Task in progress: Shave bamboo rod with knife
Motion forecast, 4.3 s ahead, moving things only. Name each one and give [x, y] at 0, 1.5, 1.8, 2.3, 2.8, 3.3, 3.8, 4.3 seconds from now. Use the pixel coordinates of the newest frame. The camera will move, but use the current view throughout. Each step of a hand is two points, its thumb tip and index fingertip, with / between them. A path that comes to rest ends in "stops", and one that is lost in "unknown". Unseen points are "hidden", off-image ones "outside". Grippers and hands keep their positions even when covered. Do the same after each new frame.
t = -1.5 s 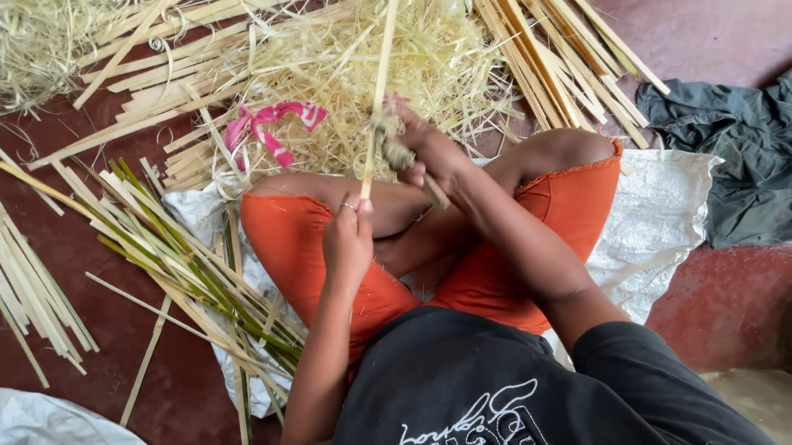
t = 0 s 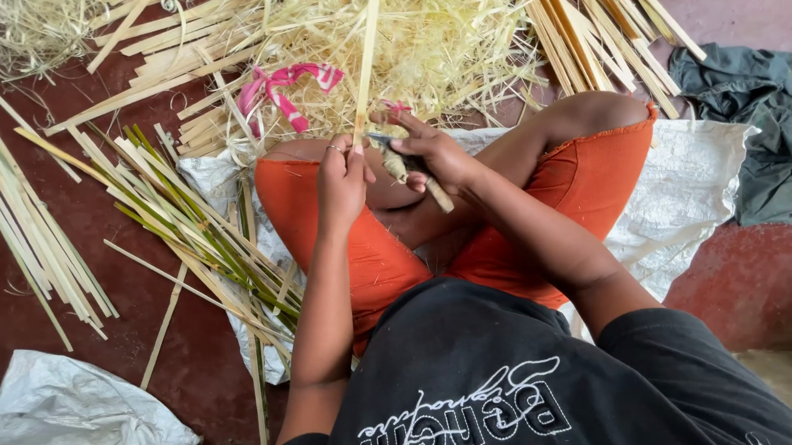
thin pale bamboo strip: [365, 77] [391, 99] [397, 127] [386, 75] [388, 76] [380, 85] stops
knife with wrapped wooden handle: [400, 166] [408, 155] [424, 121] [409, 176] [410, 172] [403, 177] [406, 170] [403, 168]
left hand: [354, 149]/[365, 144] [379, 179]/[380, 182] [385, 197]/[390, 195] [375, 157]/[380, 160] [382, 157]/[384, 148] [378, 165]/[380, 154] [386, 173]/[386, 157] [382, 174]/[383, 162]
right hand: [394, 142]/[385, 114] [393, 131]/[390, 130] [413, 91]/[396, 91] [395, 153]/[383, 138] [392, 147]/[374, 131] [387, 151]/[378, 147] [388, 141]/[390, 149] [389, 145]/[381, 141]

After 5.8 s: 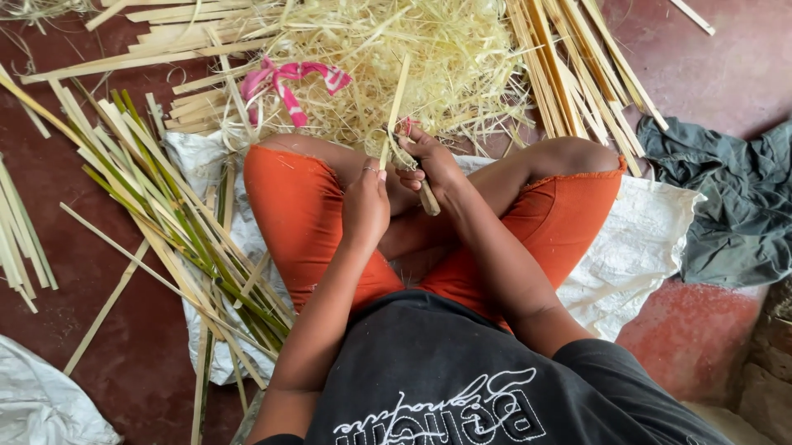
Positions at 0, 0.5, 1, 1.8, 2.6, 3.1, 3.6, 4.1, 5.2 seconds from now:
thin pale bamboo strip: [395, 111] [389, 149] [393, 167] [393, 190] [366, 136] [368, 104] [394, 104] [380, 104] [379, 130]
knife with wrapped wooden handle: [407, 162] [408, 150] [420, 139] [478, 65] [427, 105] [414, 124] [410, 133] [400, 172] [405, 170]
left hand: [381, 176]/[382, 168] [383, 194]/[383, 185] [387, 197]/[389, 195] [381, 217]/[383, 213] [367, 133]/[371, 124] [367, 119]/[372, 111] [374, 152]/[378, 153] [366, 165]/[367, 176] [374, 192]/[375, 201]
right hand: [399, 140]/[395, 132] [398, 129]/[399, 124] [414, 114]/[415, 110] [492, 21]/[474, 28] [430, 85]/[418, 52] [407, 100]/[406, 73] [400, 109]/[382, 89] [385, 152]/[364, 134] [389, 147]/[368, 136]

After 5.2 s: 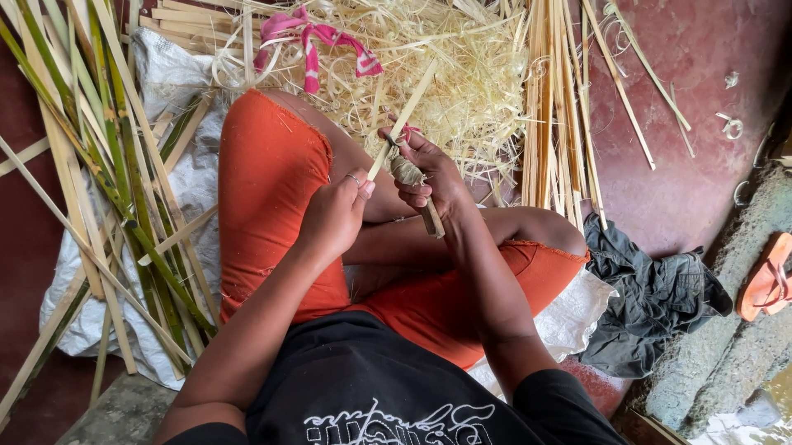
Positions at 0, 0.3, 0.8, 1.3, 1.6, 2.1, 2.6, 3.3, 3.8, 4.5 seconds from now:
thin pale bamboo strip: [398, 126] [398, 172] [399, 145] [397, 127] [425, 128] [429, 96] [423, 99] [416, 110] [411, 131] [405, 140]
knife with wrapped wooden handle: [410, 176] [454, 139] [431, 159] [435, 160] [457, 155] [426, 173] [423, 169] [411, 184] [426, 172] [448, 171]
left hand: [369, 185]/[365, 195] [377, 214]/[374, 210] [383, 166]/[377, 174] [377, 158]/[376, 157] [390, 173]/[393, 167] [380, 157]/[381, 172] [373, 161]/[375, 174] [366, 168]/[369, 188] [368, 187]/[370, 207] [361, 195]/[363, 213]
right hand: [403, 147]/[386, 128] [451, 109]/[436, 91] [428, 121]/[410, 111] [437, 125]/[425, 95] [460, 123]/[451, 92] [424, 137]/[416, 102] [422, 133]/[415, 101] [414, 147]/[397, 114] [426, 137]/[424, 126] [451, 129]/[449, 115]

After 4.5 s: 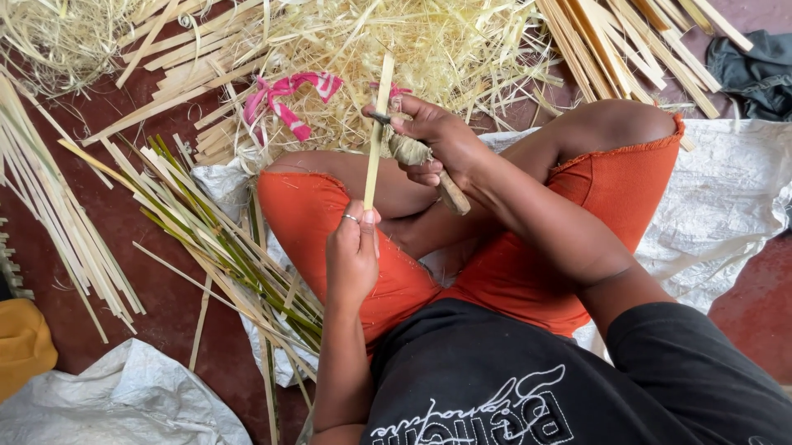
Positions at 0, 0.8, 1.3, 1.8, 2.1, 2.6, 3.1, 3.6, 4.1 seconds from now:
thin pale bamboo strip: [376, 138] [371, 121] [379, 138] [365, 126] [371, 119] [366, 135] [370, 142] [377, 151] [355, 140]
knife with wrapped wooden handle: [413, 153] [400, 198] [412, 159] [398, 191] [412, 174] [403, 166] [401, 181] [408, 140] [413, 147]
left hand: [364, 212]/[377, 224] [363, 196]/[374, 205] [368, 203]/[377, 211] [359, 194]/[370, 202] [365, 188]/[376, 178] [362, 203]/[373, 196] [369, 193]/[373, 183] [372, 198]/[379, 188] [352, 194]/[357, 185]
right hand: [391, 114]/[379, 103] [375, 170]/[352, 161] [391, 127]/[366, 108] [377, 169]/[351, 156] [391, 149]/[368, 132] [382, 143]/[363, 120] [381, 157]/[362, 133] [390, 112]/[377, 102] [394, 116]/[380, 84]

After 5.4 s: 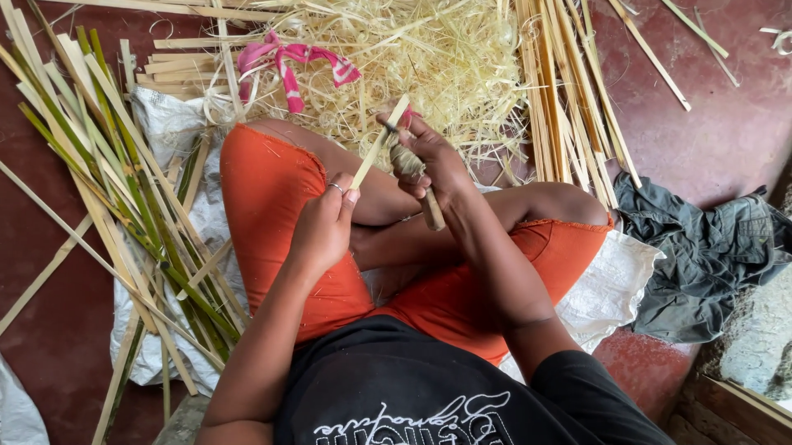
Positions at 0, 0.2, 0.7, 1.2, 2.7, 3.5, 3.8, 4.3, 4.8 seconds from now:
thin pale bamboo strip: [374, 151] [380, 155] [328, 147] [389, 133] [373, 128] [368, 117] [369, 119] [363, 147] [365, 117]
knife with wrapped wooden handle: [410, 166] [423, 149] [466, 116] [408, 174] [388, 188] [370, 202] [376, 194] [403, 168] [375, 195]
left hand: [352, 194]/[357, 190] [357, 197]/[363, 194] [307, 195]/[309, 204] [361, 175]/[366, 168] [345, 178]/[344, 194] [338, 169]/[344, 164] [344, 167]/[347, 171] [346, 193]/[350, 201] [342, 167]/[346, 176]
right hand: [403, 134]/[386, 115] [417, 117]/[398, 99] [479, 62]/[456, 50] [399, 141]/[383, 120] [376, 156]/[359, 140] [360, 173]/[343, 144] [364, 167]/[344, 145] [397, 134]/[377, 113] [371, 177]/[357, 134]

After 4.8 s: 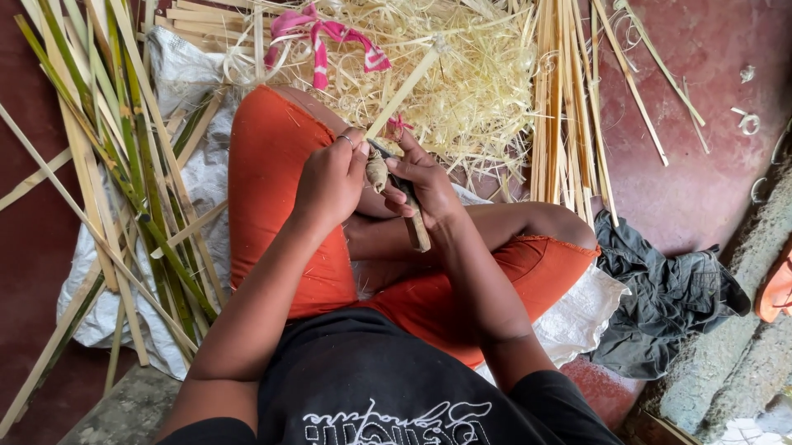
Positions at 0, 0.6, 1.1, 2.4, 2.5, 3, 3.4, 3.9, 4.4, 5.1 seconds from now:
thin pale bamboo strip: [395, 103] [394, 114] [399, 113] [395, 121] [397, 118] [392, 125] [393, 131] [394, 132] [383, 165] [320, 141]
knife with wrapped wooden handle: [389, 180] [385, 181] [388, 180] [390, 180] [392, 177] [395, 172] [409, 155] [413, 153] [470, 124] [444, 178]
left hand: [364, 146]/[364, 157] [378, 143]/[367, 158] [370, 150]/[367, 167] [365, 161]/[365, 168] [364, 159]/[365, 169] [368, 163]/[361, 180] [366, 174]/[363, 185] [368, 171]/[363, 184] [344, 200]/[346, 202] [330, 151]/[322, 140]
right hand: [388, 162]/[382, 118] [389, 154]/[378, 138] [387, 150]/[378, 141] [387, 155]/[373, 136] [388, 151]/[373, 130] [392, 147]/[375, 125] [408, 132]/[392, 112] [413, 129]/[400, 102] [487, 111]/[490, 108] [427, 155]/[420, 162]

